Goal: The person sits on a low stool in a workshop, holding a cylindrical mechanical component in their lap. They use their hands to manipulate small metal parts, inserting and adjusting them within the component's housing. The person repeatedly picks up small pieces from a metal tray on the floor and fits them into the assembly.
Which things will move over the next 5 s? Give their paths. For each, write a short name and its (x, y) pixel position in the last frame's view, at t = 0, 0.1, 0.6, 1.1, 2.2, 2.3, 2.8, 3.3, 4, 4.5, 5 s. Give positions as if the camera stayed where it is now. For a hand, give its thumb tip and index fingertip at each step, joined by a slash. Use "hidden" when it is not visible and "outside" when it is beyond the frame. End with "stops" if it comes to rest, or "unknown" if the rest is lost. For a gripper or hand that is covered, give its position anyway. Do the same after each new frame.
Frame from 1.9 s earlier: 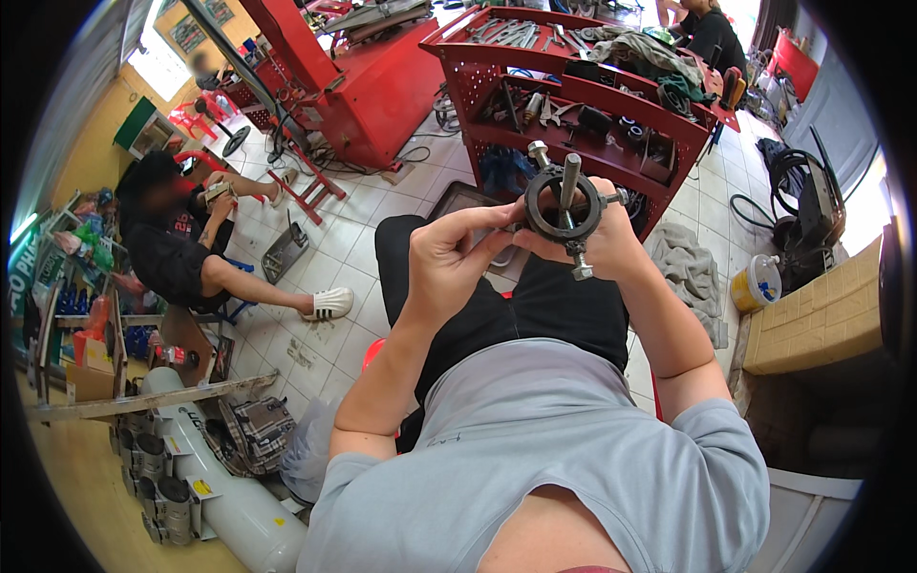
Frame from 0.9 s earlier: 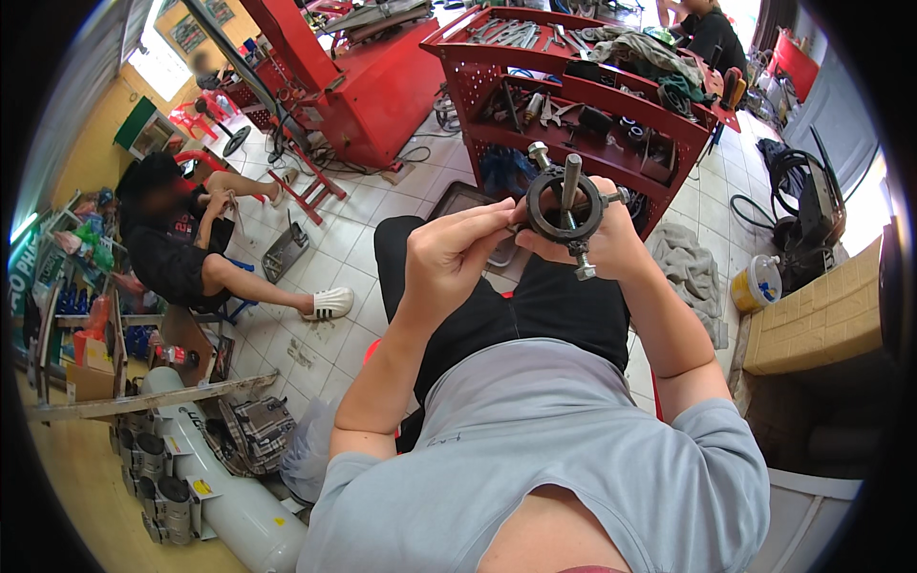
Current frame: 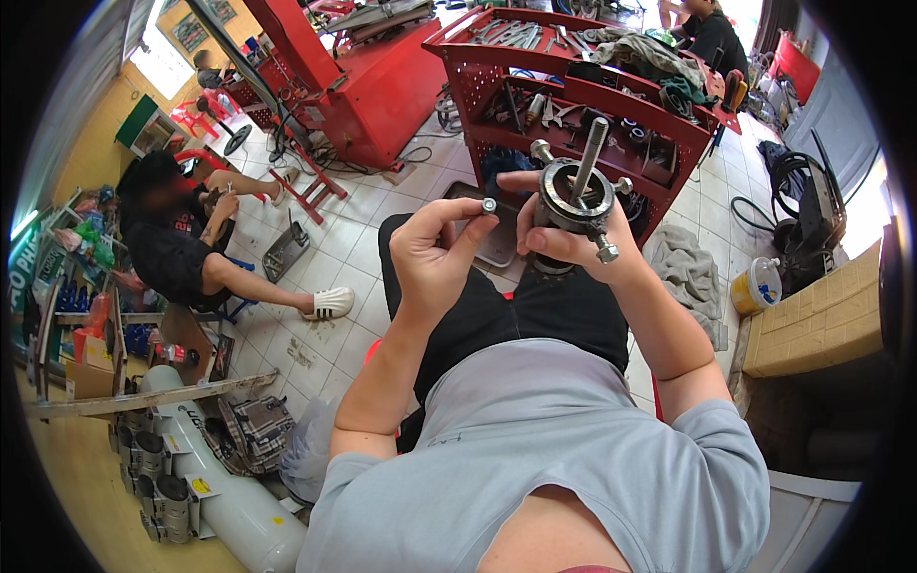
small silver bolt: (487, 206) (491, 210) (485, 205) (510, 220) (492, 236) (492, 235) (498, 240) (498, 243) (497, 236) (494, 238) (495, 228)
left hand: (486, 220)/(476, 205) (486, 221)/(477, 206) (485, 218)/(478, 204) (494, 227)/(496, 210) (509, 242)/(493, 217) (508, 239)/(493, 218) (512, 244)/(498, 225) (514, 247)/(498, 224) (513, 251)/(497, 220) (500, 241)/(491, 225) (504, 248)/(484, 225)
right hand: (527, 244)/(512, 198) (523, 252)/(511, 209) (523, 248)/(525, 217) (520, 225)/(527, 202) (516, 231)/(520, 208) (516, 232)/(520, 208) (524, 243)/(523, 210) (522, 245)/(524, 210) (521, 245)/(520, 210) (517, 241)/(517, 214) (524, 227)/(527, 201)

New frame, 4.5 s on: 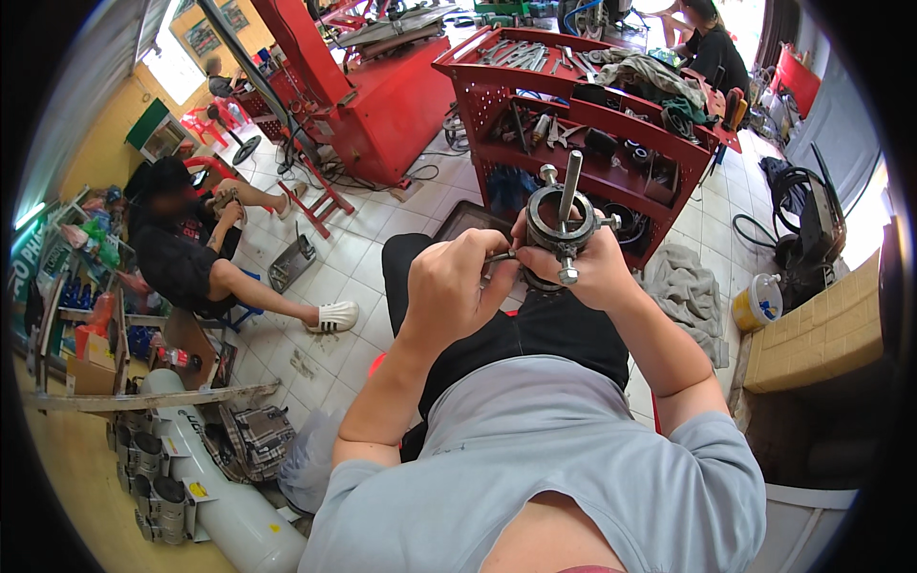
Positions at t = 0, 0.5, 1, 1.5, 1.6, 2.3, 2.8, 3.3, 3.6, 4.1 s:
cylindrical metal assembly with threaded rod and side bolts: (559, 229) (567, 222) (568, 231) (559, 247) (558, 252) (557, 250) (551, 257) (546, 253) (562, 221) (567, 220)
small silver bolt: (500, 256) (501, 246) (497, 239) (480, 233) (476, 236) (476, 231) (470, 228) (477, 232) (502, 245) (502, 244)
left hand: (505, 259)/(497, 243) (509, 266)/(490, 244) (473, 229)/(477, 267) (454, 218)/(461, 261) (454, 218)/(460, 261) (452, 216)/(460, 258) (446, 214)/(456, 256) (452, 220)/(465, 259) (479, 235)/(486, 264) (517, 271)/(501, 229)
right hand: (521, 259)/(522, 233) (529, 246)/(532, 221) (527, 258)/(520, 217) (527, 284)/(508, 245) (527, 288)/(501, 236) (522, 286)/(513, 251) (519, 291)/(502, 254) (514, 282)/(509, 254) (522, 245)/(525, 220) (527, 238)/(529, 219)

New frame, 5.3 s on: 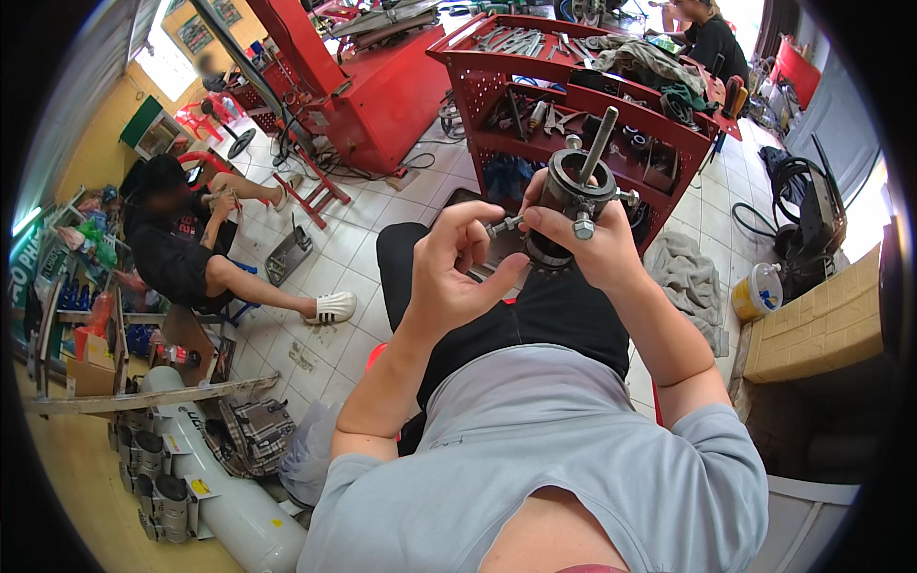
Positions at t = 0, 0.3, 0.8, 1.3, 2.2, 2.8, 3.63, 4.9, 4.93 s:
cylindrical metal assembly with threaded rod and side bolts: (570, 203) (571, 200) (572, 200) (573, 199) (575, 200) (562, 205) (519, 239) (503, 229) (503, 228)
left hand: (524, 255)/(500, 220) (520, 253)/(498, 218) (525, 254)/(505, 219) (525, 258)/(501, 226) (528, 254)/(501, 221) (503, 230)/(500, 234) (504, 235)/(530, 231) (467, 219)/(518, 215) (469, 220)/(519, 216)
right hand: (527, 217)/(532, 197) (530, 215)/(532, 194) (532, 212)/(534, 192) (530, 211)/(535, 193) (534, 209)/(536, 189) (525, 221)/(525, 199) (497, 250)/(496, 234) (488, 239)/(486, 225) (491, 238)/(487, 223)

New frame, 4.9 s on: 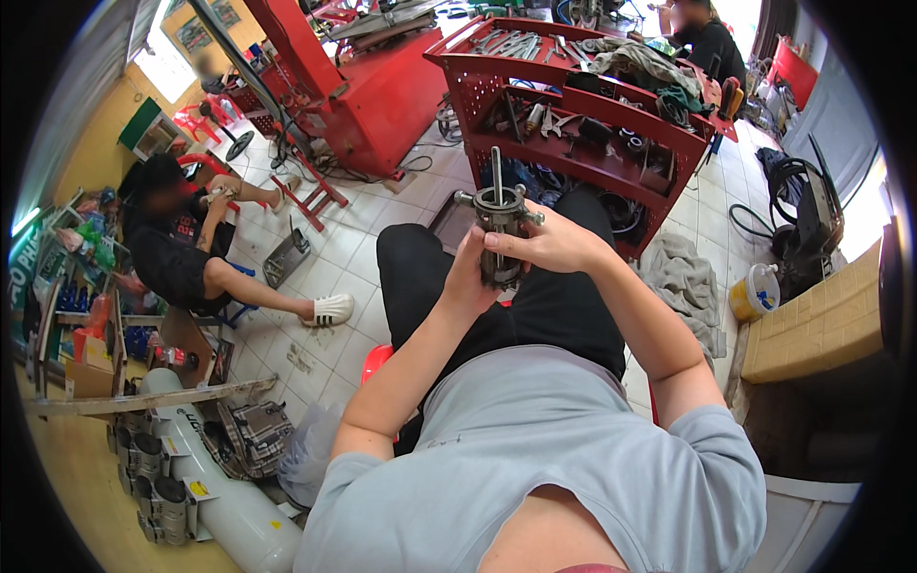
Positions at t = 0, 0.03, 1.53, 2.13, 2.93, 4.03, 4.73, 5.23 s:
cylindrical metal assembly with threaded rod and side bolts: (500, 232) (500, 231) (461, 208) (457, 210) (475, 216) (508, 200) (490, 192) (497, 196)
small silver bolt: hidden hidden hidden hidden (439, 200) (463, 216) (437, 216) (441, 220)
left hand: (465, 222)/(515, 218) (466, 223)/(516, 219) (435, 197)/(463, 203) (444, 199)/(438, 213) (440, 207)/(463, 222) (515, 238)/(482, 223) (511, 235)/(459, 218) (518, 242)/(463, 224)
right hand: (485, 241)/(483, 228) (487, 241)/(484, 226) (523, 193)/(518, 198) (498, 186)/(495, 181) (500, 205)/(500, 177) (549, 176)/(542, 142) (528, 184)/(516, 174) (524, 190)/(527, 177)

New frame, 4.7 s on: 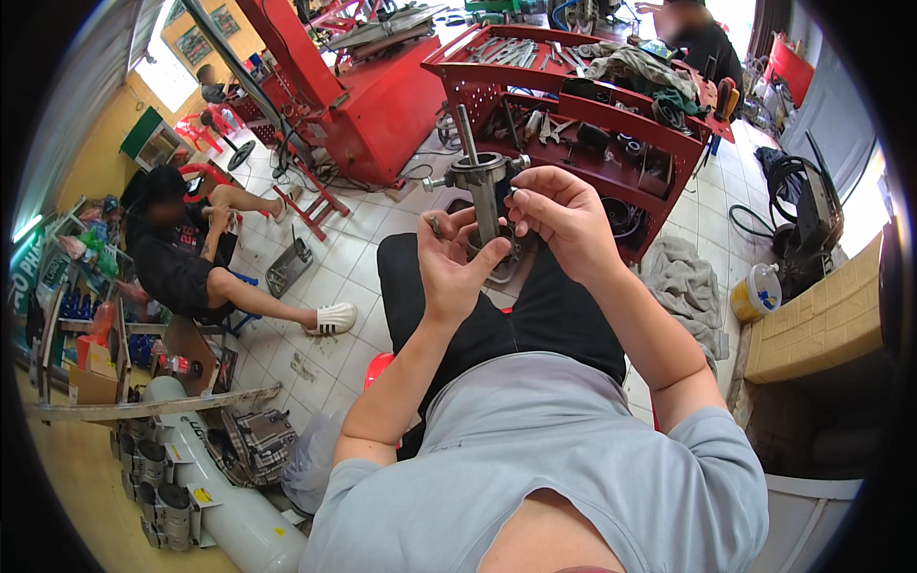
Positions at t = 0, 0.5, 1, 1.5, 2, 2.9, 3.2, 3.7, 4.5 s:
cylindrical metal assembly with threaded rod and side bolts: (486, 201) (493, 204) (498, 206) (500, 206) (500, 208) (505, 211) (512, 213) (498, 232) (493, 245)
small silver bolt: (434, 225) (438, 230) (443, 230) (448, 230) (452, 232) (456, 234) (452, 222) (486, 222) (486, 223)
left hand: (507, 243)/(456, 227) (514, 249)/(460, 233) (516, 251)/(464, 232) (519, 252)/(469, 232) (520, 254)/(473, 234) (523, 258)/(475, 238) (468, 227)/(468, 224) (481, 232)/(472, 224) (485, 235)/(482, 215)
right hand: (522, 192)/(511, 182) (519, 198)/(521, 185) (524, 198)/(539, 177) (525, 202)/(536, 179) (522, 201)/(535, 186) (523, 201)/(539, 196) (526, 196)/(542, 194) (506, 214)/(521, 208) (495, 224)/(510, 221)

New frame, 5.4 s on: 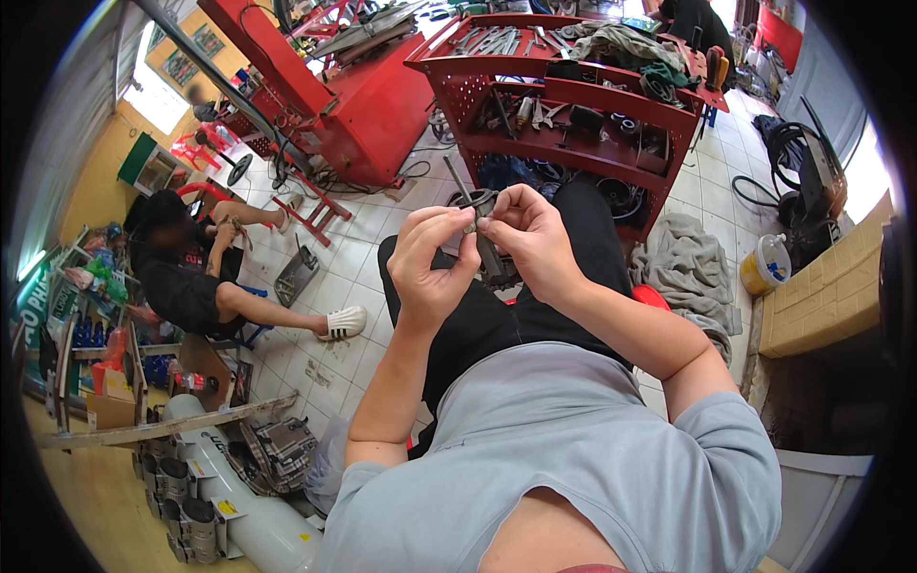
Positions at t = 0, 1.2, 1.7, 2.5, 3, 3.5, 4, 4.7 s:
left hand: (471, 234)/(469, 215) (470, 234)/(475, 223) (488, 240)/(480, 223) (481, 237)/(466, 222) (472, 237)/(463, 215) (478, 238)/(464, 220) (486, 240)/(468, 222) (485, 242)/(470, 223)

